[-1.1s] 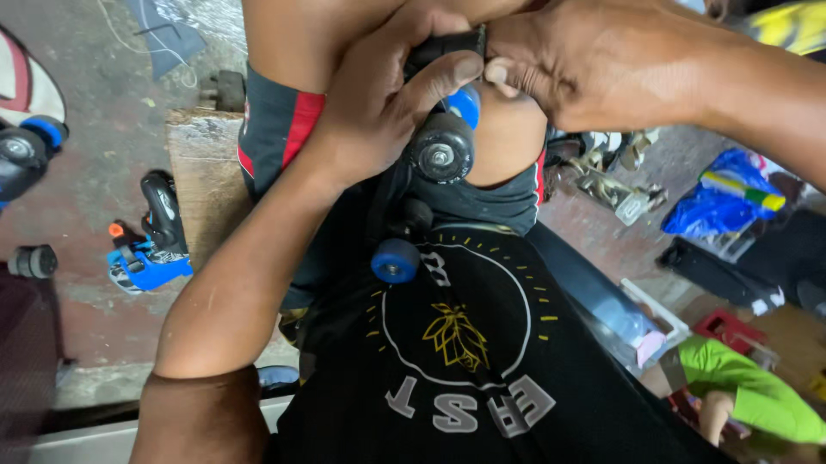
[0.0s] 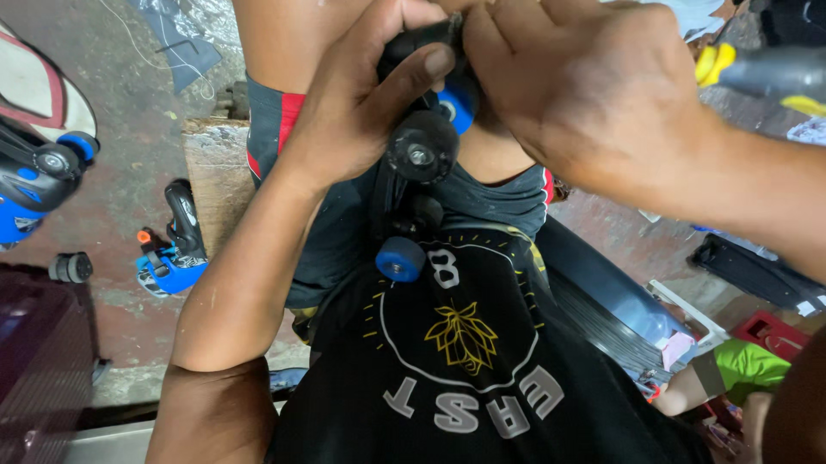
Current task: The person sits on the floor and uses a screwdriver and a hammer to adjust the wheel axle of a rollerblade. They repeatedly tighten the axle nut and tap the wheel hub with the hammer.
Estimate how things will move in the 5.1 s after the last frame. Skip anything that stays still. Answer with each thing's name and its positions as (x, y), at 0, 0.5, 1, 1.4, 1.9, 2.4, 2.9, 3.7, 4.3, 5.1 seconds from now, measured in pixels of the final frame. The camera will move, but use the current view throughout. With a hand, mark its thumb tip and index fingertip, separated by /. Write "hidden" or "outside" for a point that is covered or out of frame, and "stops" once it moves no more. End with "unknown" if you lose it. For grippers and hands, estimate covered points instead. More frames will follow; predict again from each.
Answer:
yellow and black handled screwdriver: (716, 67) (768, 5) outside outside outside outside (748, 79) (753, 4) hidden hidden
left hand: (439, 58)/(442, 36) (471, 69)/(458, 46) (468, 67)/(457, 44) (472, 64)/(452, 16) (465, 68)/(453, 37) (405, 81)/(414, 46) (438, 53)/(437, 38) (469, 50)/(457, 25) (471, 79)/(454, 43) (441, 74)/(435, 32)
right hand: (506, 71)/(505, 32) (534, 84)/(521, 64) (529, 74)/(513, 66) (552, 72)/(515, 63) (546, 66)/(546, 63) (523, 73)/(509, 37) (505, 74)/outside (517, 63)/(514, 47) (566, 85)/(542, 94) (530, 92)/(503, 98)

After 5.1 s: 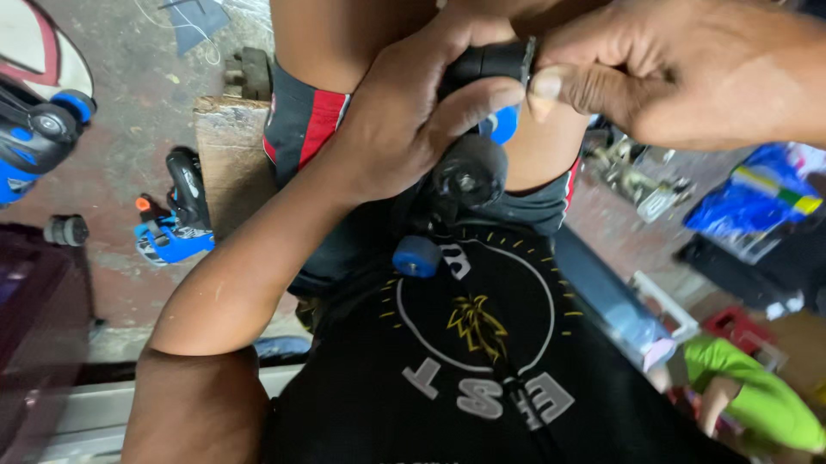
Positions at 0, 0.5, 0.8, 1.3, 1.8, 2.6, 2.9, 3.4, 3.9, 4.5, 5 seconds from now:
black roller skate chassis with blue and grey wheels: (449, 174) (438, 218) (501, 238) (534, 129) (531, 141) (526, 153) (514, 153) (520, 159) (558, 217) (495, 211) (475, 200)
yellow and black handled screwdriver: hidden (654, 98) (593, 204) (526, 196) (476, 190) hidden hidden hidden (503, 167) (602, 174) (687, 148)
left hand: (499, 99)/(496, 52) (354, 15)/(452, 69) outside/(566, 14) outside (589, 137)/outside (583, 150)/(616, 24) (578, 158)/(613, 22) (574, 170)/(604, 28) (511, 175)/(561, 59) (489, 143)/(512, 74) (481, 112)/(488, 71)
right hand: (574, 113)/(544, 113) (552, 104)/(566, 39) (616, 110)/(563, 93) (544, 166)/(450, 146) (515, 165)/(465, 154) (515, 167)/(466, 161) (494, 169)/(452, 151) (498, 172)/(458, 165) (504, 146)/(469, 78) (796, 92)/(645, 110) (684, 168)/(700, 116)

